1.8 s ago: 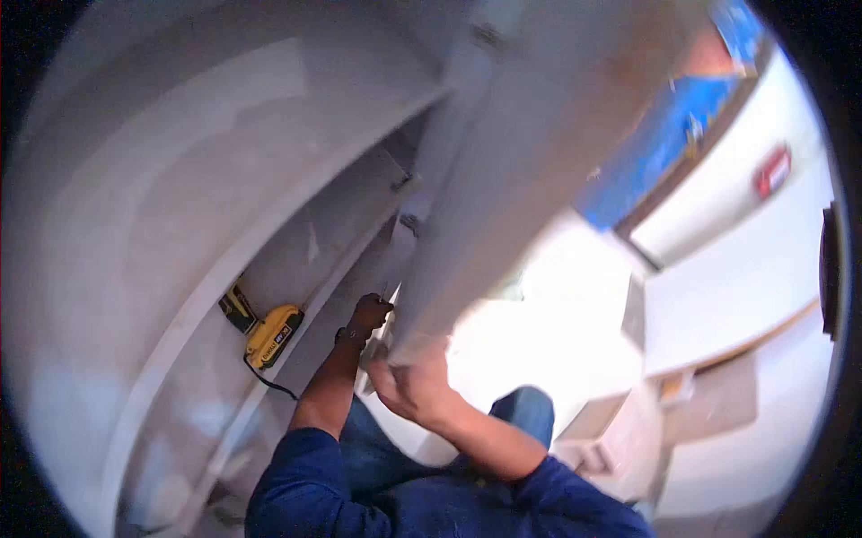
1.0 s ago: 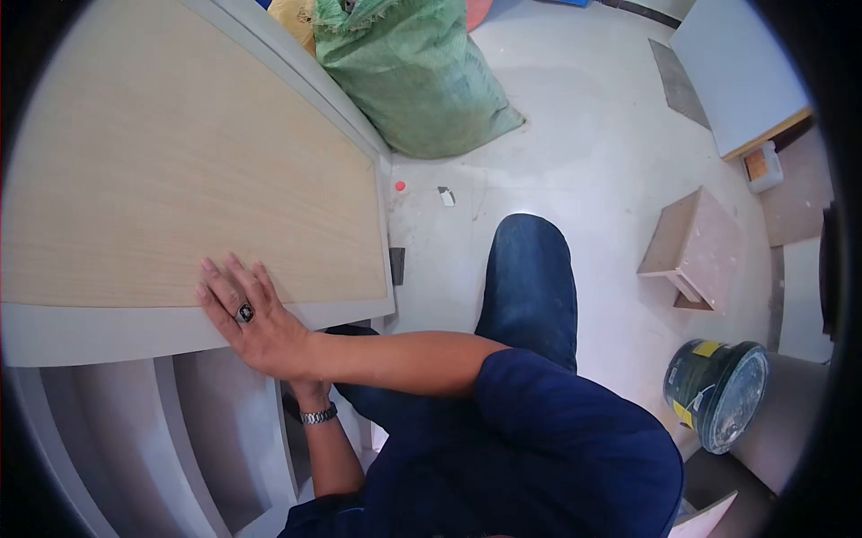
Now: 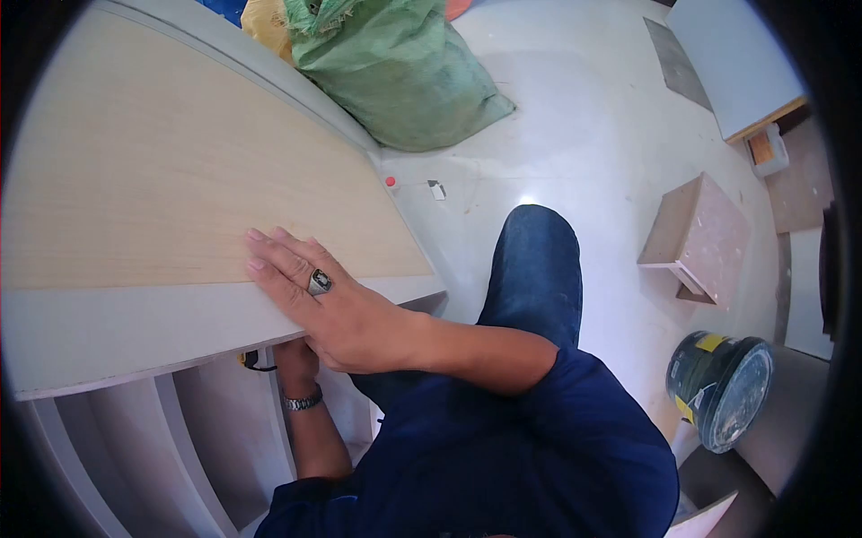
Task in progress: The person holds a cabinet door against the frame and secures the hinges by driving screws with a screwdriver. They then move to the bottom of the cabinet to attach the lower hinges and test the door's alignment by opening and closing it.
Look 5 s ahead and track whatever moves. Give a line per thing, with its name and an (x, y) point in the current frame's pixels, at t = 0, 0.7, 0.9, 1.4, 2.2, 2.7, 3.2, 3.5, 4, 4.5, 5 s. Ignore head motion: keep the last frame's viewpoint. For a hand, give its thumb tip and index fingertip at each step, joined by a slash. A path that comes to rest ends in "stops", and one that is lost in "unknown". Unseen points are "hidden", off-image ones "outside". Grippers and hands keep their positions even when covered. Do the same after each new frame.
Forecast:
gray cabinet door with light wood panel: (195, 188) (220, 179) (225, 187) (216, 199) (213, 194) (169, 225) (189, 225) (223, 197) (212, 240) (212, 209) (211, 208)
stubby black and yellow screwdriver: hidden (181, 394) (178, 393) (164, 367) (162, 359) (158, 377) (161, 377) (162, 356) (163, 367) (164, 377) (164, 378)
left hand: (316, 324)/(296, 300) (170, 390)/(164, 356) (146, 372)/(154, 369) (138, 341)/(152, 357) (138, 333)/(148, 346) (135, 348)/(139, 353) (139, 361)/(145, 365) (140, 339)/(134, 353) (138, 351)/(148, 360) (137, 362)/(147, 364) (138, 362)/(147, 364)
right hand: (313, 328)/(257, 261) (311, 323)/(255, 279) (284, 334)/(236, 316) (541, 209)/(544, 194) (558, 254)/(569, 223) (481, 173)/(497, 179) (372, 170)/(373, 171) (371, 170)/(371, 162) (368, 165)/(368, 157) stops

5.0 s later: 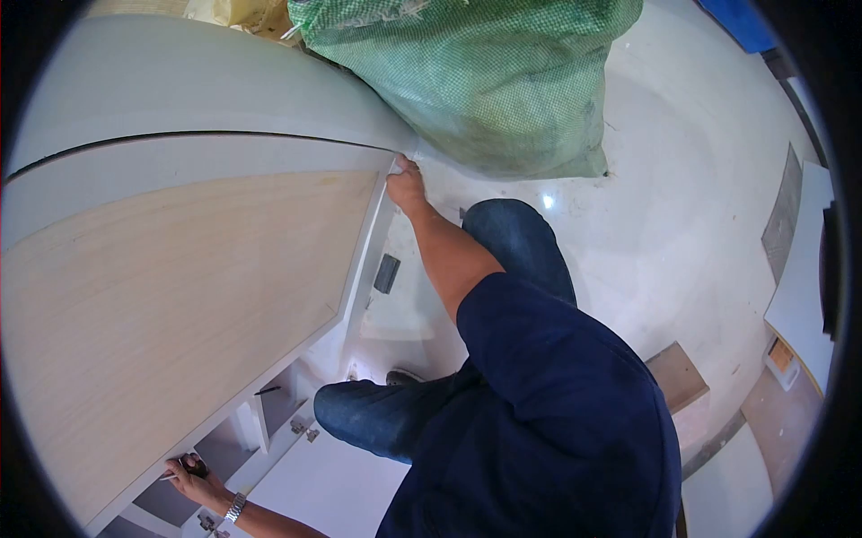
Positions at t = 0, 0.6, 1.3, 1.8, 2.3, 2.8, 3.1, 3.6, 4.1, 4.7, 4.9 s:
right hand: (394, 177)/(398, 155) (397, 175)/(397, 155) (392, 178)/(398, 156) (392, 179)/(398, 156) (394, 177)/(399, 156) (397, 166)/(398, 156) (397, 155)/(395, 162) (395, 157)/(398, 160) (393, 156)/(395, 161) (397, 163)/(398, 157) (397, 164)/(396, 155)

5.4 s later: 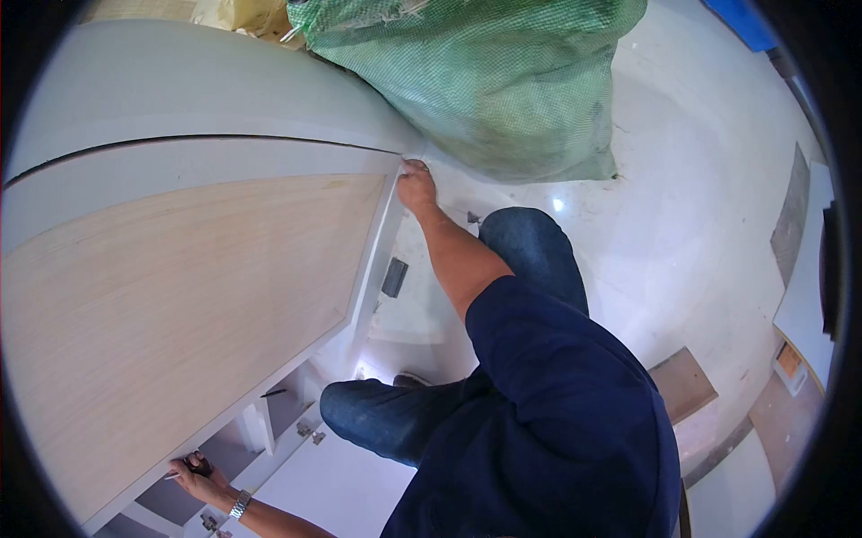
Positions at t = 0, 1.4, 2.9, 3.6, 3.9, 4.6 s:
gray cabinet door with light wood panel: (186, 299) (188, 307) (186, 342) (151, 307) (103, 327) hidden
stubby black and yellow screwdriver: (194, 465) (206, 482) outside (199, 483) (200, 494) outside
left hand: (170, 463)/(177, 458) (180, 477)/(188, 474) outside (179, 472)/(188, 474) (182, 476)/(189, 478) unknown
right hand: (405, 176)/(400, 163) (392, 318)/(390, 313) (444, 368)/(442, 351) (409, 402)/(421, 393) (357, 462)/(378, 447) outside

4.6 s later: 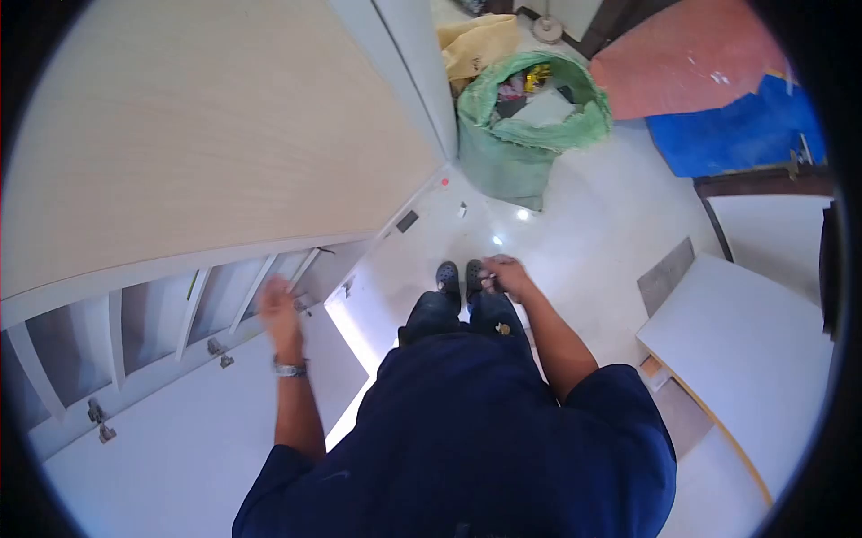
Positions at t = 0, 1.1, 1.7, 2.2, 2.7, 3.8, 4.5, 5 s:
gray cabinet door with light wood panel: (222, 148) (233, 148) (252, 161) (278, 175) (264, 186) (63, 129) (95, 136) (205, 174)
stubby black and yellow screwdriver: (488, 276) (655, 291) (647, 301) (646, 272) (646, 266) hidden (637, 254) (646, 258)
left hand: (288, 289)/(282, 278) (158, 255)/(167, 259) (173, 280)/(185, 282) (222, 337)/(234, 336) (225, 336)/(231, 335) (221, 345)/(214, 343) (220, 341)/(216, 338) (219, 331)/(220, 326)
right hand: (487, 263)/(487, 268) (649, 277)/(648, 278) (642, 291)/(640, 292) (640, 262)/(639, 264) (641, 262)/(641, 264) unknown

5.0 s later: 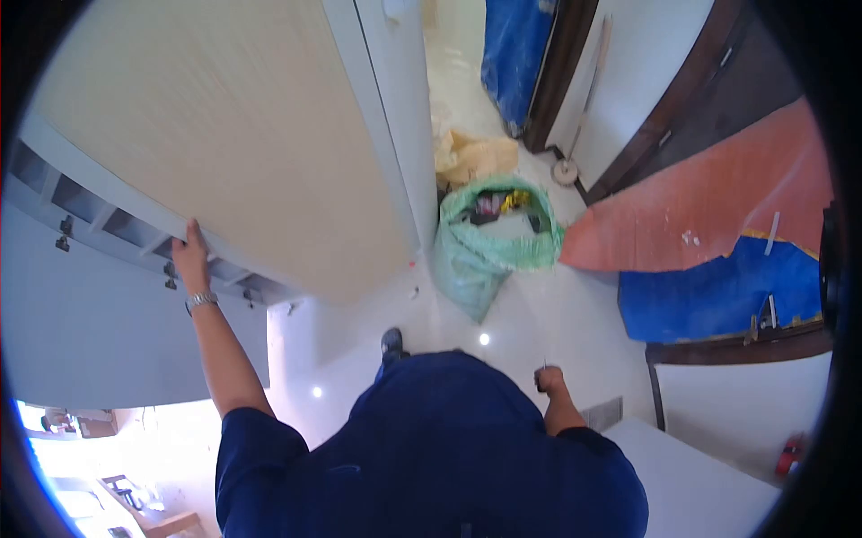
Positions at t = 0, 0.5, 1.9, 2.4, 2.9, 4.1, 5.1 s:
gray cabinet door with light wood panel: (242, 141) (266, 173) (176, 55) (186, 46) (216, 24) (214, 64) (243, 79)
stubby black and yellow screwdriver: (541, 381) (539, 385) (530, 373) (489, 367) (486, 405) (502, 405) (494, 404)
left hand: (193, 221)/(193, 225) (196, 223)/(196, 232) (210, 271)/(204, 269) (195, 234)/(193, 233) (191, 193)/(190, 202) (195, 179)/(192, 174) (186, 169)/(187, 172)
right hand: (535, 374)/(535, 376) (533, 376)/(532, 378) (524, 367)/(522, 368) (482, 369)/(482, 366) (481, 404)/(483, 399) (499, 408)/(502, 409) (491, 400)/(491, 406)

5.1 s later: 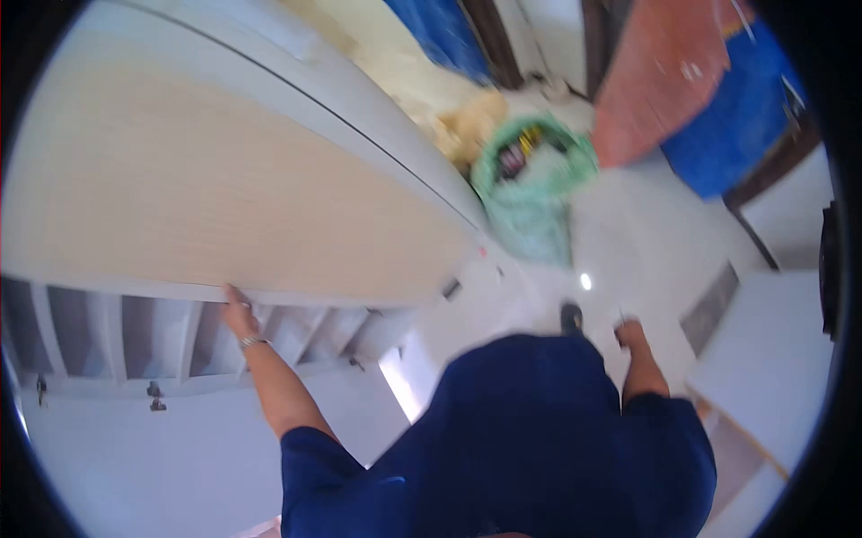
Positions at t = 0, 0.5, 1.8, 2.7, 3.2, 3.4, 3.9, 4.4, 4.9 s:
gray cabinet door with light wood panel: (229, 188) (168, 171) (287, 232) (273, 276) (261, 302) (273, 300) (304, 278) (317, 228) (307, 218)
stubby black and yellow screwdriver: (621, 334) (617, 317) (616, 316) (542, 298) (454, 350) (464, 358) (535, 314) (583, 270) (606, 287)
left hand: (230, 286)/(233, 288) (238, 305)/(234, 309) (273, 343)/(266, 341) (299, 377)/(289, 365) (353, 411)/(346, 402) (353, 410)/(349, 400) (317, 363)/(297, 352) (254, 326)/(255, 329) (246, 307)/(250, 313)
right hand: (616, 332)/(619, 337) (611, 318)/(610, 319) (609, 313)/(610, 316) (535, 287)/(535, 288) (459, 333)/(453, 319) (473, 348)/(468, 330) (545, 302)/(541, 292) (589, 255)/(586, 254) (609, 273)/(607, 275)

